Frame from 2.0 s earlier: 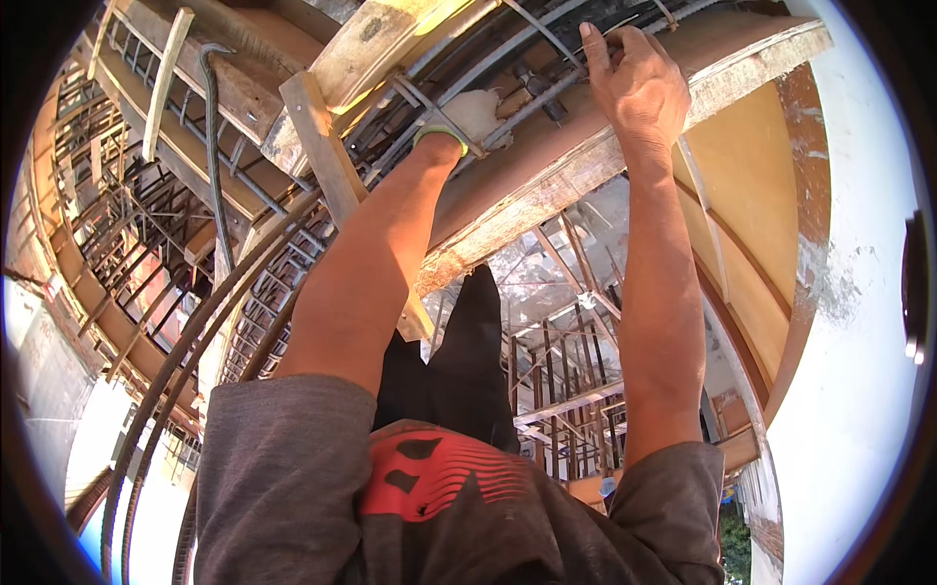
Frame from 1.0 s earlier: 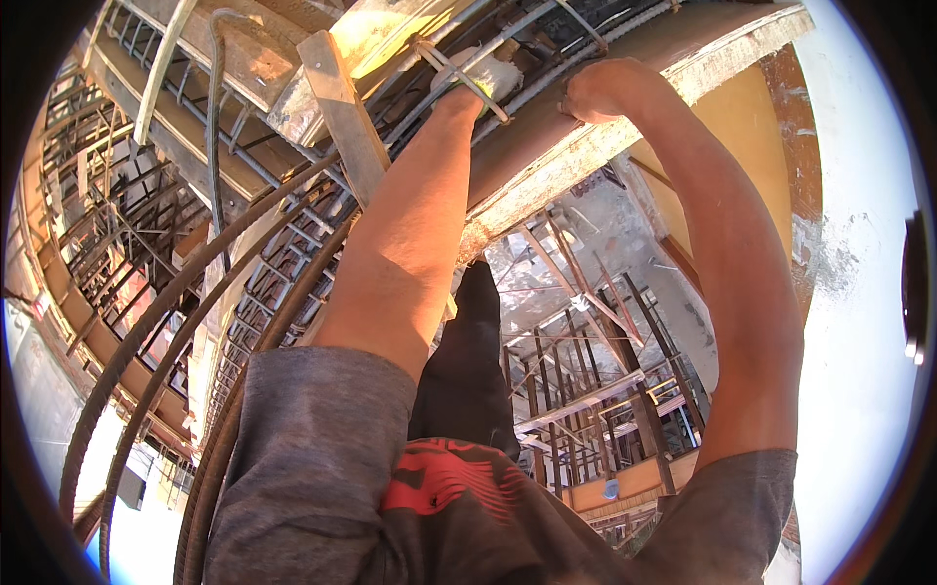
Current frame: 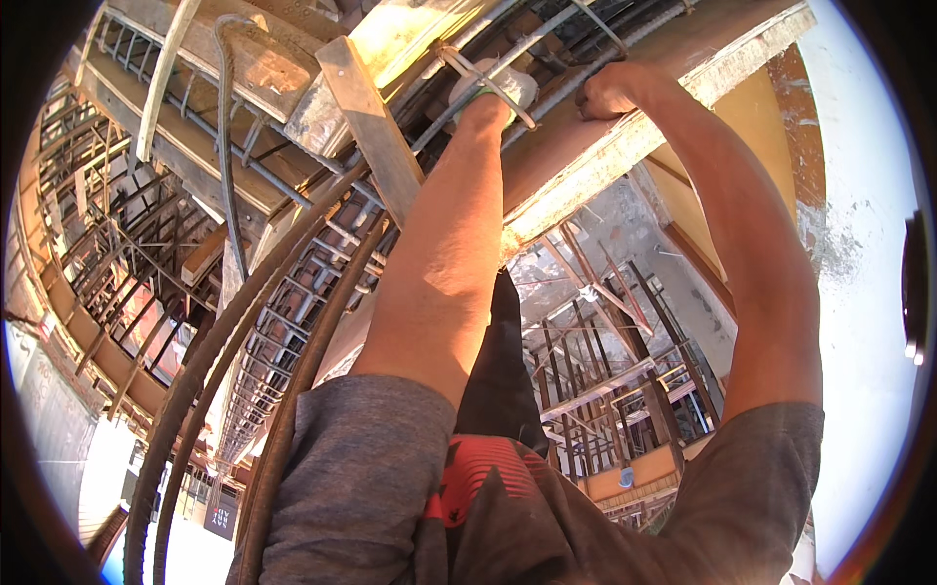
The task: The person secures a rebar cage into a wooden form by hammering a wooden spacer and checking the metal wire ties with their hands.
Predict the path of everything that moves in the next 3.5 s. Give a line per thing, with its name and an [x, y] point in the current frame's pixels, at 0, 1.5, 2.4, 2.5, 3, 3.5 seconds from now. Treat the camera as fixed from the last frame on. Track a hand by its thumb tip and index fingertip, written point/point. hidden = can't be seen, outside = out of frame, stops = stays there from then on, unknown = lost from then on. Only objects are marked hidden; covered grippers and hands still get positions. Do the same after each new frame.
hammer with wooden handle: [523, 64] [527, 59] [475, 146] [476, 147] [484, 147] [492, 150]
left hand: [520, 80]/[502, 85] [516, 71]/[506, 73] [520, 87]/[510, 93] [520, 88]/[510, 95] [531, 87]/[522, 95] [538, 87]/[530, 95]
right hand: [585, 113]/[586, 107] [576, 118]/[580, 112] [592, 109]/[610, 108] [595, 107]/[611, 105] [604, 118]/[611, 110] [598, 139]/[590, 106]

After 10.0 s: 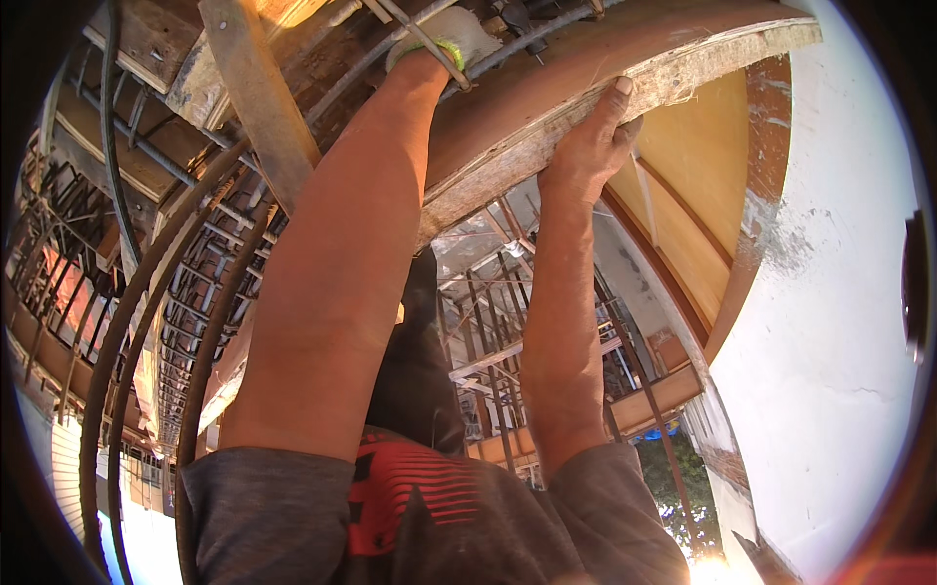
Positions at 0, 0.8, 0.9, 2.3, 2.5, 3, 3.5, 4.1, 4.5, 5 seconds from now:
hammer with wooden handle: [498, 25] [482, 15] [482, 16] outside [407, 103] [385, 103] [505, 21] [386, 106] [392, 106] [394, 99]
left hand: [486, 45]/[458, 41] [471, 48]/[451, 37] [471, 49]/[452, 37] [473, 33]/[453, 14] [482, 46]/[461, 24] [477, 51]/[460, 27] [480, 41]/[462, 19] [477, 36]/[458, 15] [479, 44]/[460, 23] [480, 33]/[460, 13]
right hand: [628, 84]/[625, 113] [619, 81]/[626, 107] [618, 81]/[626, 108] [503, 84]/[517, 73] [511, 88]/[524, 78] [513, 87]/[536, 75] stops

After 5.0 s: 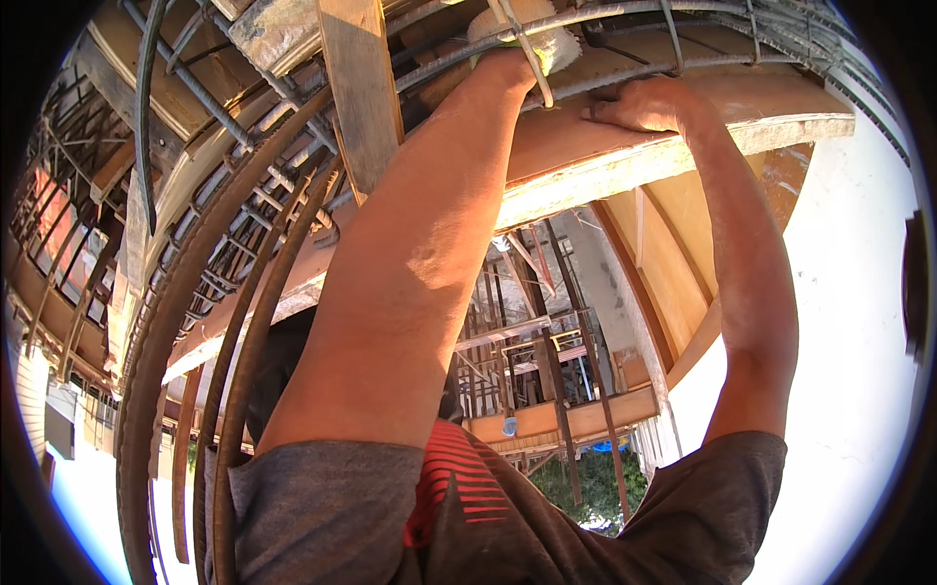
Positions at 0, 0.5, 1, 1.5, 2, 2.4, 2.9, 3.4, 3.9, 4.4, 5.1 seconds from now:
hammer with wooden handle: [448, 85] [443, 90] [573, 39] [567, 45] [577, 45] hidden hidden hidden hidden hidden hidden
left hand: [550, 48]/[534, 22] [528, 65]/[513, 37] [540, 47]/[523, 23] [543, 58]/[526, 32] [543, 59]/[524, 33] unknown
right hand: [580, 114]/[595, 104] [584, 116]/[595, 103] [584, 117]/[596, 99] [585, 125]/[600, 109] [587, 121]/[601, 106] [588, 122]/[600, 108] [590, 120]/[605, 105] [590, 120]/[603, 105] [589, 121]/[600, 107] [682, 93]/[688, 100] [684, 88]/[684, 91]

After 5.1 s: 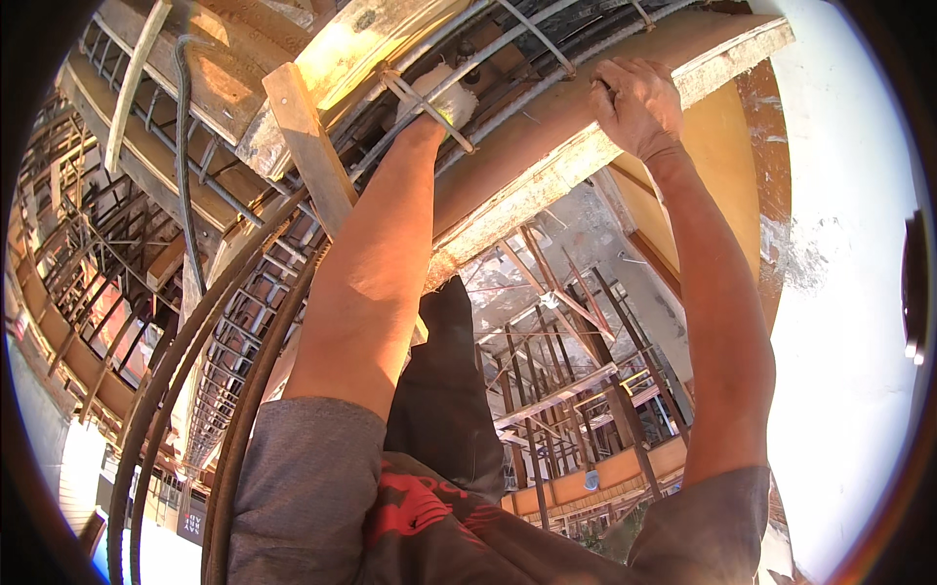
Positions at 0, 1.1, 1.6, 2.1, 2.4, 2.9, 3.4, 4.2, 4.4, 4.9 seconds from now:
hammer with wooden handle: hidden [436, 128] [428, 139] [451, 129] [438, 127] [427, 127] [428, 136] [407, 291] [388, 308] [497, 247]
right hand: [599, 83]/[604, 86] [590, 82]/[599, 84] [587, 83]/[594, 85] [605, 100]/[612, 102] [589, 87]/[596, 89] [583, 85]/[589, 86] [589, 87]/[596, 87] [583, 69]/[593, 66] [575, 89]/[591, 78] [488, 243]/[487, 233]

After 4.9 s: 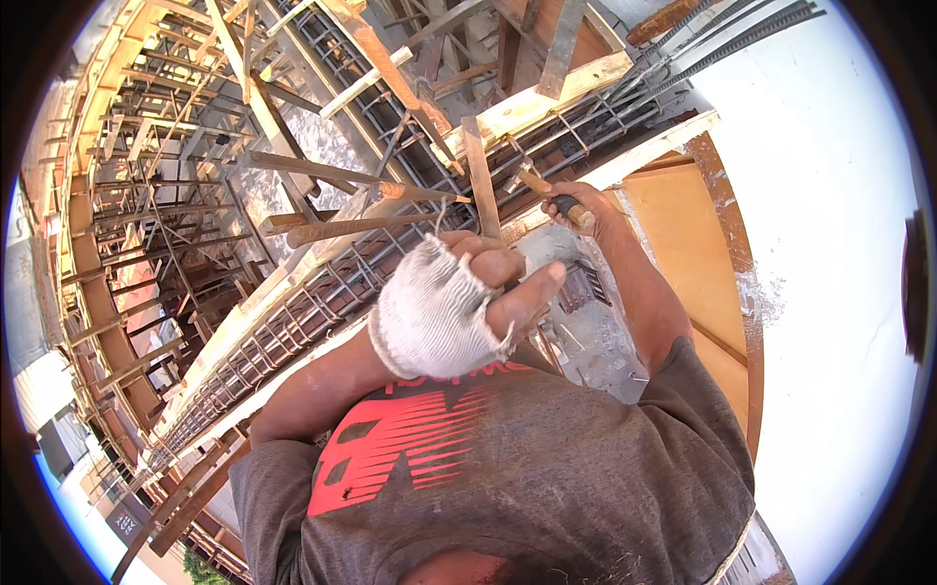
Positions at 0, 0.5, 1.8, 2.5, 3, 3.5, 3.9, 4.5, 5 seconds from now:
hammer with wooden handle: [553, 196] [598, 157] [570, 148] [573, 138] [570, 142] [564, 138] [572, 139] [567, 138] [589, 135]
left hand: [527, 311]/[556, 260] [427, 162]/[341, 95] [371, 157]/[342, 92] [388, 150]/[339, 87] [377, 173]/[330, 106] [401, 148]/[353, 86] [390, 164]/[334, 102] [398, 153]/[338, 92] [383, 117]/[216, 120]
right hand: [552, 188]/[549, 194] [602, 141]/[592, 150] [588, 147]/[570, 140] [591, 123]/[572, 137] [581, 134]/[572, 135] [583, 127]/[566, 136] [585, 123]/[570, 137] [584, 128]/[574, 129] [632, 127]/[600, 119]

